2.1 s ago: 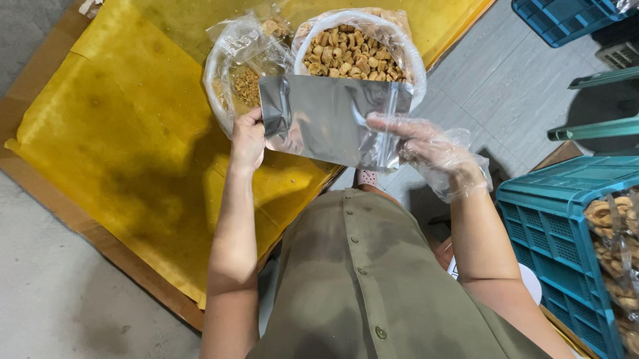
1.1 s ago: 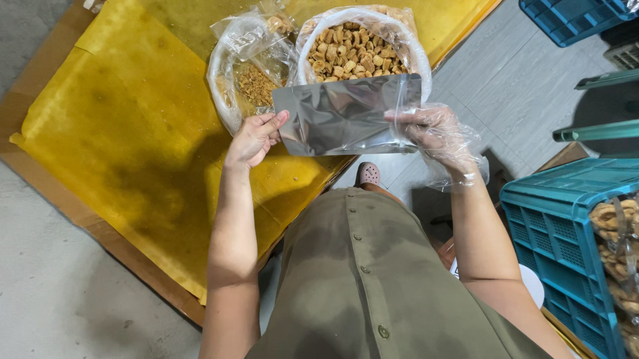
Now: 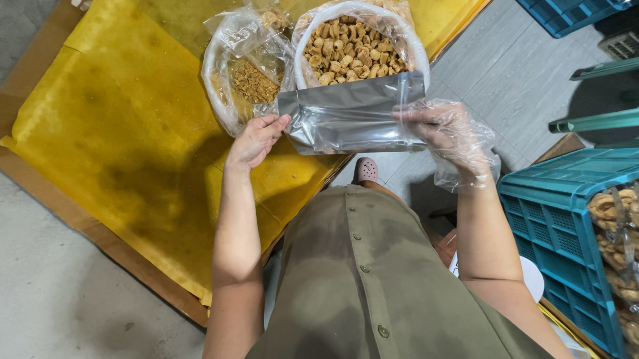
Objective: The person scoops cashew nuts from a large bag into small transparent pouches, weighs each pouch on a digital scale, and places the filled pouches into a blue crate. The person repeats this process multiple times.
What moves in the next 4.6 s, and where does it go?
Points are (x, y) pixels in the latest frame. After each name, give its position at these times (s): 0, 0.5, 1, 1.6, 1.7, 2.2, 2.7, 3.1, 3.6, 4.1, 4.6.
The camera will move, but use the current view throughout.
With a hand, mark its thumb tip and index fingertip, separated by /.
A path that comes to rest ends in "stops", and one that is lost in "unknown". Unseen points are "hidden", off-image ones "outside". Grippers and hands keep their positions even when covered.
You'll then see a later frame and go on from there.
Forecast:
silver-backed transparent zip pouch: (351, 115) (345, 93) (341, 60) (299, 86) (293, 86) (291, 89) (304, 85) (296, 80) (292, 76) (322, 76) (348, 57)
large plastic bag of cashews: (359, 48) (359, 48) (359, 48) (359, 48) (353, 56) (352, 55) (355, 55) (346, 69) stops
left hand: (282, 118)/(287, 125) (288, 93)/(282, 91) (332, 93)/(337, 83) (289, 100)/(293, 75) (286, 106)/(281, 77) (277, 100)/(279, 77) (288, 97)/(297, 73) (284, 96)/(286, 64) (283, 96)/(280, 60) (312, 89)/(311, 56) (357, 68)/(330, 41)
right hand: (409, 128)/(397, 113) (365, 107)/(359, 100) (358, 74)/(345, 65) (385, 37)/outside (395, 38)/(407, 2) (398, 23)/(391, 18) outside (341, 45)/outside (340, 74)/(334, 46) (350, 55)/(347, 43) (363, 1)/outside

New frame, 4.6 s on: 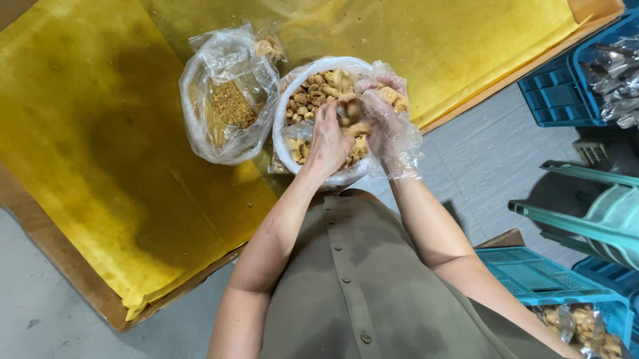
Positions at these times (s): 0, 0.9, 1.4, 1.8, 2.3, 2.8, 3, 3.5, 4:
silver-backed transparent zip pouch: (345, 122) (313, 164) (293, 168) (289, 166) (309, 141) (348, 124) (347, 125) (330, 150) (302, 155)
left hand: (351, 134)/(334, 101) (301, 174)/(303, 144) (283, 186)/(282, 156) (282, 185)/(280, 154) (301, 162)/(297, 123) (352, 143)/(333, 109) (349, 142)/(333, 105) (313, 155)/(317, 124) (288, 174)/(290, 138)
right hand: (374, 97)/(384, 76) (336, 106)/(344, 96) (310, 125)/(316, 98) (317, 129)/(319, 106) (339, 108)/(339, 100) (373, 107)/(376, 84) (369, 107)/(366, 98) (366, 110)/(364, 102) (344, 168)/(332, 133)

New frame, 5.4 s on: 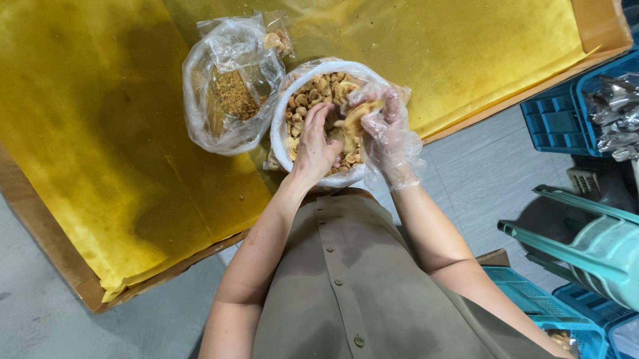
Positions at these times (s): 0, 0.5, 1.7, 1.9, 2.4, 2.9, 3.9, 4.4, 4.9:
silver-backed transparent zip pouch: (338, 126) (338, 124) (318, 153) (324, 160) (326, 135) (327, 139) (434, 203) (512, 354) (505, 337)
left hand: (335, 144)/(332, 104) (335, 137)/(334, 103) (303, 169)/(312, 132) (308, 182)/(323, 142) (321, 146)/(328, 116) (314, 152)/(328, 119) (436, 213)/(462, 206) outside (527, 353)/(544, 358)
right hand: (363, 116)/(372, 96) (378, 109)/(366, 113) (354, 136)/(347, 127) (361, 130)/(353, 121) (363, 136)/(354, 114) (395, 116)/(388, 107) (455, 229)/(461, 222) outside outside

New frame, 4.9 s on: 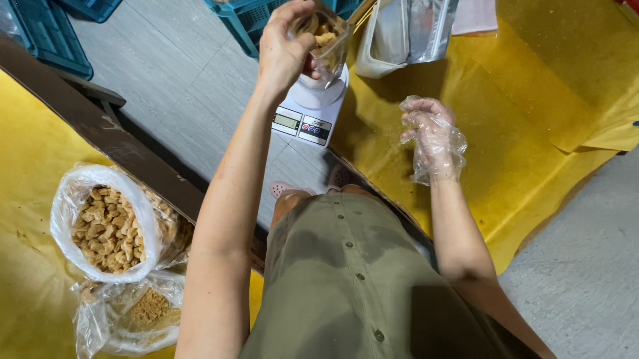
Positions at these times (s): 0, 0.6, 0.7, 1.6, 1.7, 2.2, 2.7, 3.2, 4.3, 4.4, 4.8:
silver-backed transparent zip pouch: (323, 48) (340, 56) (348, 66) (348, 66) (348, 66) (348, 66) (348, 66) (348, 66) (334, 91) (341, 105) (330, 141)
left hand: (309, 40)/(314, 8) (348, 24)/(340, 11) (342, 29)/(333, 19) (333, 41)/(335, 44) (331, 37)/(332, 41) (322, 30)/(313, 20) (113, 177)/(103, 180) (223, 95)/(184, 29) (328, 38)/(311, 39) (334, 51)/(318, 51) (331, 87)/(320, 68)
right hand: (411, 114)/(413, 105) (401, 114)/(400, 107) (399, 114)/(399, 107) (394, 117)/(393, 111) (394, 117)/(393, 111) (375, 110)/(377, 104) (417, 137)/(421, 129) (405, 104)/(404, 96) (387, 68)/(382, 58) (385, 59)/(375, 54) (347, 86)/(339, 71)

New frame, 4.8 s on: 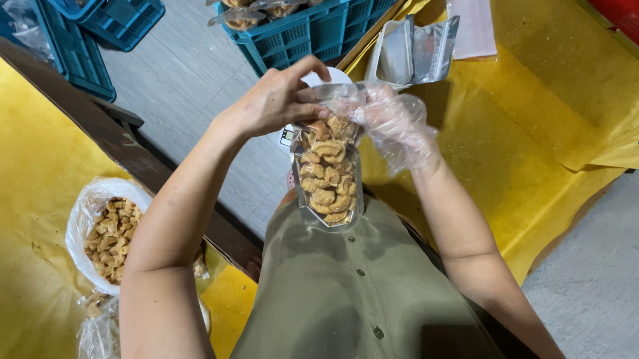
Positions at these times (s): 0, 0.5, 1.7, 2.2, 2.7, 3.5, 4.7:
silver-backed transparent zip pouch: hidden hidden hidden (417, 5) (417, 5) (428, 41) outside
left hand: (327, 111)/(318, 93) (318, 105)/(308, 109) unknown
right hand: (345, 109)/(339, 95) (329, 109)/(322, 103) (403, 116)/(399, 106) (407, 118)/(403, 118) (442, 94)/(438, 93) (459, 101)/(450, 97) (222, 227)/(215, 220)

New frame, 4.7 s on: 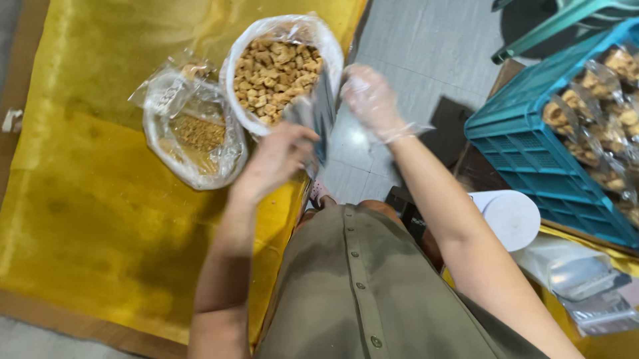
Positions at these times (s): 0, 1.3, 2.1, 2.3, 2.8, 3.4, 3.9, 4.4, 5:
silver-backed transparent zip pouch: (318, 118) (167, 54) (189, 77) (168, 68) (177, 119) (170, 128) (156, 138) (168, 144) (164, 133)
left hand: (302, 144)/(309, 135) (270, 100)/(263, 98) (275, 117)/(255, 94) (261, 126)/(219, 107) (232, 174)/(204, 183) (228, 193)/(223, 186) (241, 177)/(231, 173) (242, 194)/(235, 186) (231, 168)/(234, 175)
right hand: (343, 84)/(343, 73) (267, 85)/(270, 94) (263, 94)/(271, 98) (259, 100)/(264, 101) (276, 110)/(276, 115) (290, 82)/(282, 88) (269, 101)/(264, 108) (276, 92)/(273, 96) (266, 82)/(263, 87)

